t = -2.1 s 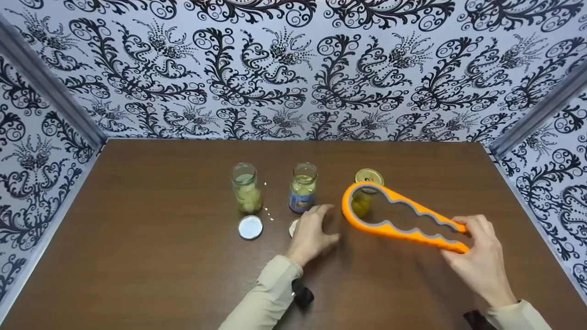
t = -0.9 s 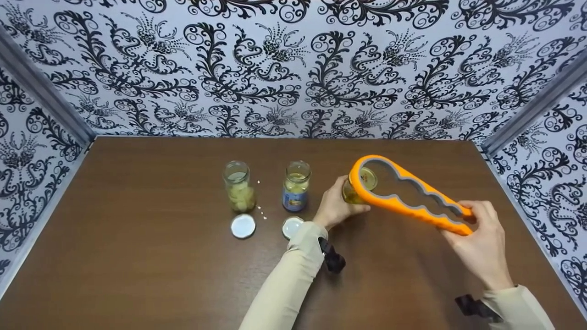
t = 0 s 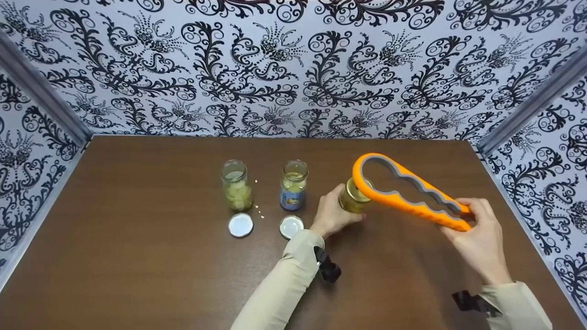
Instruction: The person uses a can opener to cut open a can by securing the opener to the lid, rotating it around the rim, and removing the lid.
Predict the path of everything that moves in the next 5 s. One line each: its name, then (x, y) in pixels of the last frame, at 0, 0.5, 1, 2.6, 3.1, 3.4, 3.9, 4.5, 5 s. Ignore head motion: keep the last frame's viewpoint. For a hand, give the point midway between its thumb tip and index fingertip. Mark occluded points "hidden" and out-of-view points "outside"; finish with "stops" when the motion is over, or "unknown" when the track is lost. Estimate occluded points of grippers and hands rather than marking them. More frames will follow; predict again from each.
orange and grey jar opener: (410, 192) (400, 195) (383, 202) (367, 230) (370, 245) (374, 243) (394, 196) (398, 197) (400, 197)
glass jar of yellow pickles with yellow label: (354, 197) (362, 204) (363, 215) hidden hidden hidden (353, 233) (350, 218) (348, 203)
gold jar lid with white underside: (360, 189) (367, 194) (369, 205) (363, 229) (368, 242) (373, 240) (392, 194) stops
left hand: (361, 210) (368, 217) (366, 224) unknown
right hand: (447, 217) (437, 217) (423, 221) (416, 227) (412, 226) (415, 229) (430, 228) (437, 235) (436, 236)

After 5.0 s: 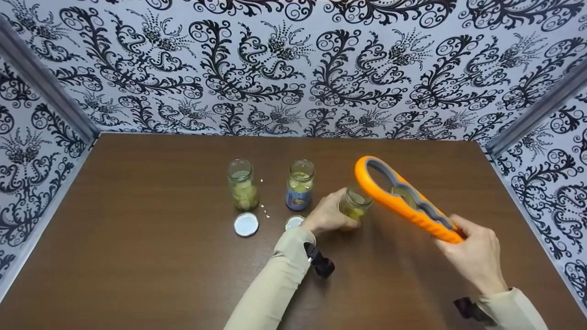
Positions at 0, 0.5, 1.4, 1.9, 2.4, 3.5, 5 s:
orange and grey jar opener: (407, 199) (402, 201) (400, 201) (401, 203) (390, 214) (360, 243) (372, 233)
glass jar of yellow pickles with yellow label: (355, 204) (355, 191) stops
gold jar lid with white underside: (405, 198) (399, 200) (397, 200) (399, 202) (388, 215) (358, 243) (351, 247)
left hand: (361, 215) (363, 203) (369, 183) (351, 203) (348, 224) (354, 234) (359, 246)
right hand: (444, 238) (437, 241) (435, 241) (436, 244) (426, 250) (405, 262) (416, 249)

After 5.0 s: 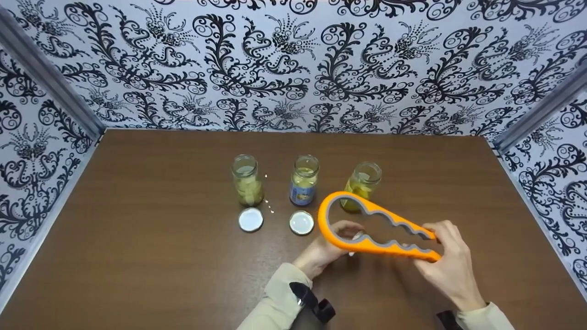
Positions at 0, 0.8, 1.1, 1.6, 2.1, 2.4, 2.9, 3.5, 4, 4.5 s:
orange and grey jar opener: (377, 228) (382, 224) (380, 225) (378, 226) (377, 226) (381, 225) (382, 231) (346, 267) (320, 271) (305, 271)
gold jar lid with white underside: (356, 243) (358, 229) (360, 229) (358, 228) stops
left hand: (364, 242) (370, 231) (368, 229) (364, 226) (364, 230) (359, 228) (324, 228) (299, 223) (293, 226) (288, 229)
right hand: (421, 244) (423, 242) (421, 242) (419, 243) (419, 243) (423, 243) (424, 247) (388, 270) (362, 275) (344, 272)

